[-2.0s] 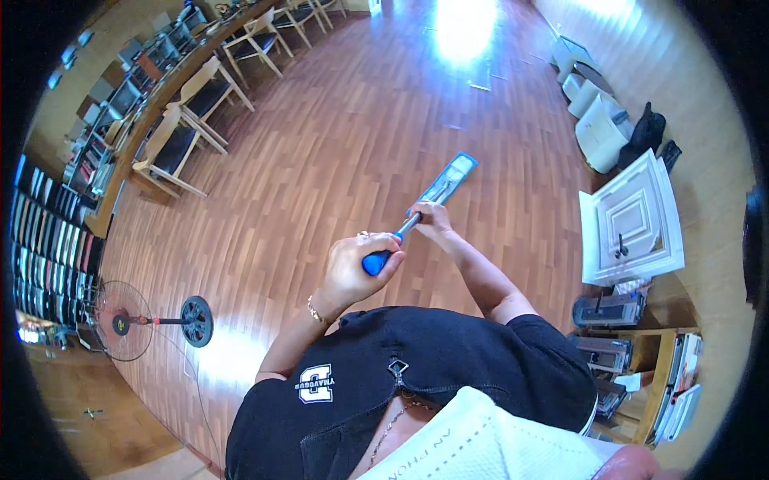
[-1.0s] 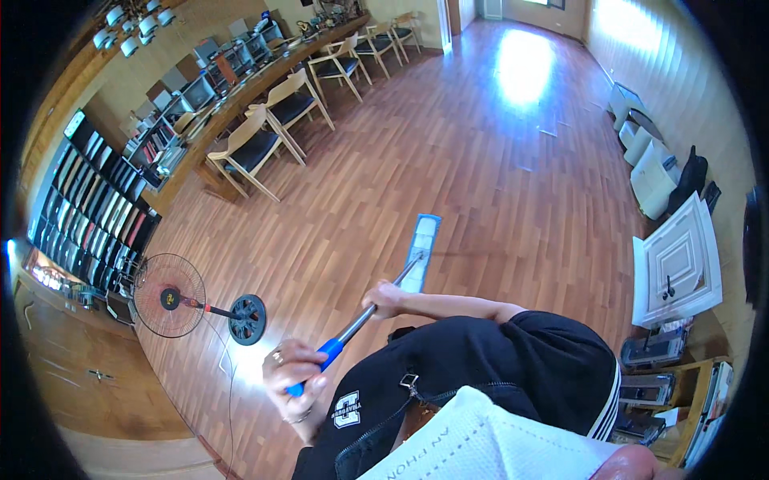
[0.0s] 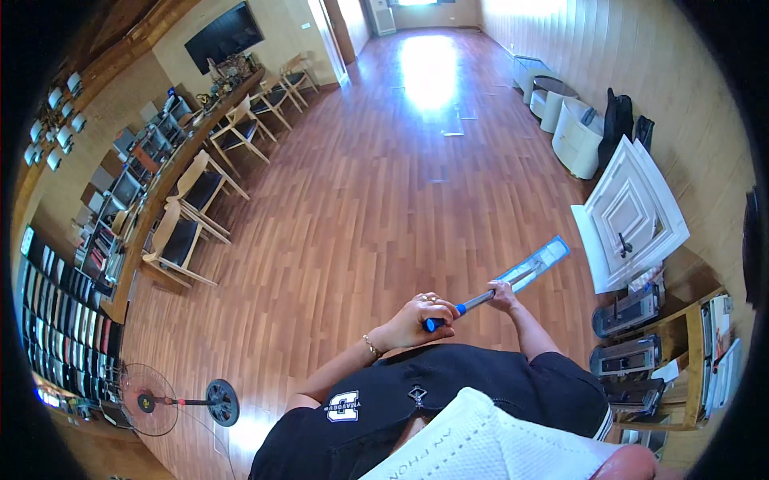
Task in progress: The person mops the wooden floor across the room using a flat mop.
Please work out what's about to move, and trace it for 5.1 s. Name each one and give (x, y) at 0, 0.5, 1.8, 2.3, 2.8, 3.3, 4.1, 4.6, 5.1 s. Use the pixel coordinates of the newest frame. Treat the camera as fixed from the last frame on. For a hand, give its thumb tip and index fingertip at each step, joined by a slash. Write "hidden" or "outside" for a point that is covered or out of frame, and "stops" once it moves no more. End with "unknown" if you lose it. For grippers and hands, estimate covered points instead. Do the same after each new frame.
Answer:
flat mop with blue grip: (483, 298) (465, 283) (353, 367) (348, 376) (359, 367) (406, 342) outside outside outside
left hand: (453, 335)/(449, 325) (449, 313)/(439, 310) (469, 338)/(450, 324) (464, 342)/(438, 336) (460, 332)/(435, 330) (422, 325)/(414, 323) (364, 464)/(360, 465) outside outside
right hand: (483, 296)/(490, 295) (465, 284)/(471, 280) (552, 314)/(545, 256) unknown

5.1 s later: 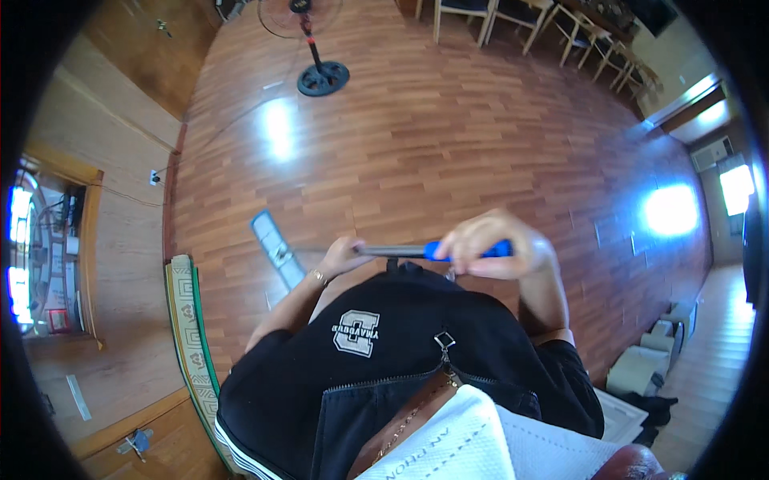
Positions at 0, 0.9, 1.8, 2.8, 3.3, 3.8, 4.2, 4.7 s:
flat mop with blue grip: (375, 251) (577, 264) (386, 156) (286, 242) (358, 189) (425, 142) (416, 117) (340, 139)
left hand: (373, 261)/(361, 255) (561, 277)/(560, 271) (385, 163)/(384, 165) (289, 252)/(286, 261) (344, 209)/(341, 210) (417, 156)/(409, 150) (356, 140)/(356, 113) (307, 152)/(306, 141)
right hand: (472, 273)/(474, 274) (619, 350)/(622, 347) (449, 181)/(448, 177) (327, 204)/(334, 204) (440, 166)/(440, 167) (482, 206)/(481, 179) (371, 162)/(379, 145) (337, 156)/(342, 151)

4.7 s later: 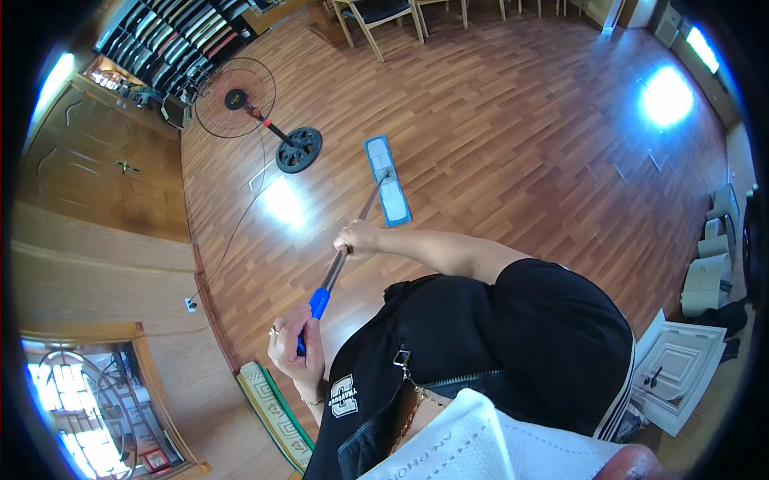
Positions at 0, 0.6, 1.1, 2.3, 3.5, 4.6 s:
flat mop with blue grip: (341, 257) (440, 162) (542, 203) (596, 190) (354, 192) (520, 84)
left hand: (317, 317)/(310, 311) (444, 197)/(437, 192) (529, 238)/(536, 216) (592, 209)/(595, 204) (388, 192)/(366, 199) (522, 86)/(521, 81)
right hand: (347, 255)/(349, 249) (431, 171)/(434, 168) (518, 204)/(529, 209) (577, 191)/(584, 193) (350, 227)/(349, 221) (507, 97)/(508, 99)

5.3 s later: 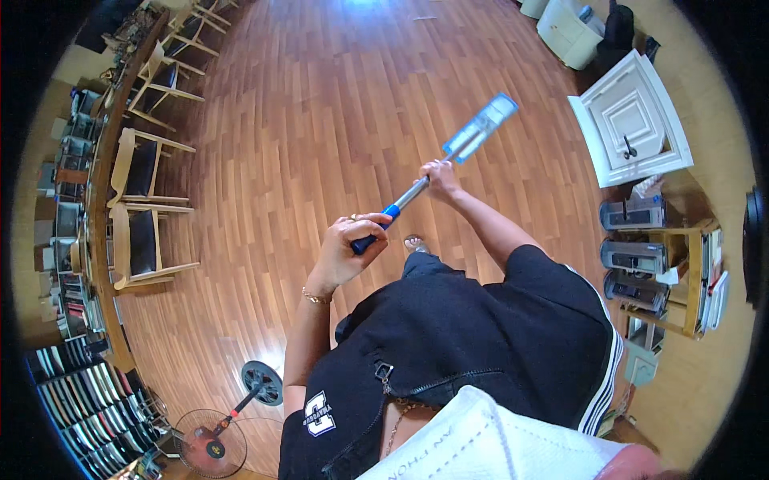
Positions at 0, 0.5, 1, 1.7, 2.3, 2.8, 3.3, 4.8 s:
flat mop with blue grip: (419, 186) (408, 348) (361, 412) (464, 409) (540, 438) (489, 477) outside (428, 399)
left hand: (385, 244)/(383, 239) (346, 416)/(345, 416) outside outside outside outside outside (448, 417)/(439, 419)
right hand: (421, 181)/(422, 181) (409, 318)/(419, 315) (361, 377)/(362, 372) (446, 371)/(451, 370) (528, 399)/(535, 399) (476, 425)/(487, 421) (464, 408)/(474, 389) (512, 412)/(514, 405)

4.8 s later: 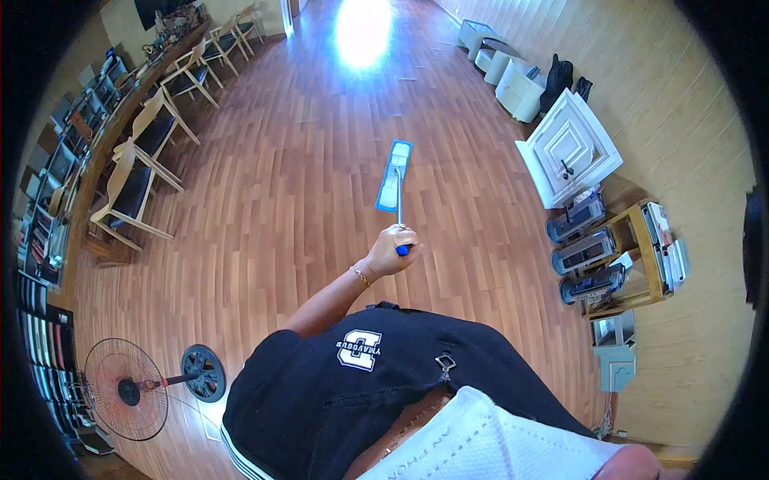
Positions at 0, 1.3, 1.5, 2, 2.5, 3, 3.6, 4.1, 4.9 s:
flat mop with blue grip: (400, 204) (394, 212) (412, 229) (487, 291) (418, 249) (326, 259) (295, 330) (302, 403) (397, 268)
left hand: (420, 246)/(412, 248) (436, 262)/(426, 264) (509, 280)/(497, 268) (482, 310)/(477, 299) (420, 250)/(417, 249) (334, 250)/(326, 252) (305, 312)/(301, 321) (304, 394)/(305, 401) (390, 267)/(380, 270)
right hand: (489, 357)/(490, 353) (484, 373)/(486, 370) (508, 325)/(512, 299) (612, 346)/(593, 338) (486, 294)/(488, 295) (371, 306)/(366, 298) (360, 320)/(335, 308) (326, 378)/(325, 377) (486, 277)/(488, 276)

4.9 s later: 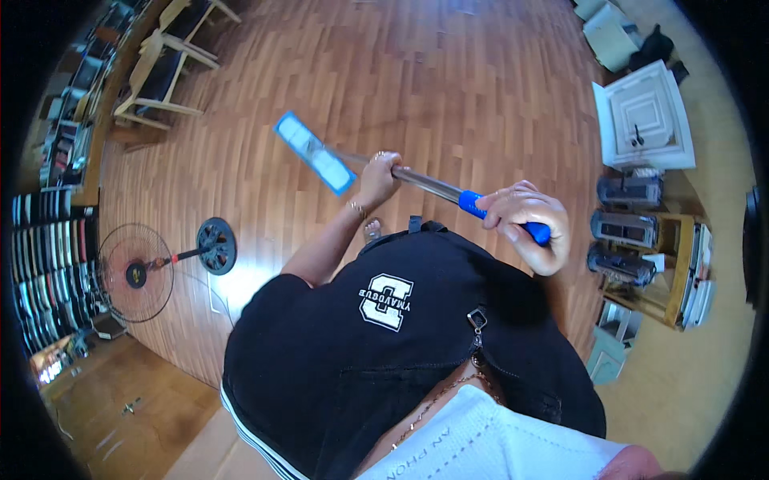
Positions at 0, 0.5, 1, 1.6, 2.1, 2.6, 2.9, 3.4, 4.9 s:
flat mop with blue grip: (406, 175) (540, 195) (566, 246) (370, 305) (314, 385) (356, 392) (399, 356) (532, 231) (474, 414)
left hand: (408, 169)/(396, 169) (524, 188)/(526, 185) (554, 238)/(548, 231) (391, 252)/(382, 256) (316, 352)/(316, 355) (358, 370)/(356, 368) (396, 325)/(391, 326) (517, 203)/(501, 206) (458, 387)/(459, 390)
right hand: (502, 228)/(505, 230) (590, 288)/(592, 285) (635, 387)/(641, 348) (494, 425)/(479, 392) (349, 415)/(351, 414) (381, 408)/(382, 404) (477, 372)/(480, 374) (623, 309)/(627, 308) (521, 423)/(522, 417)

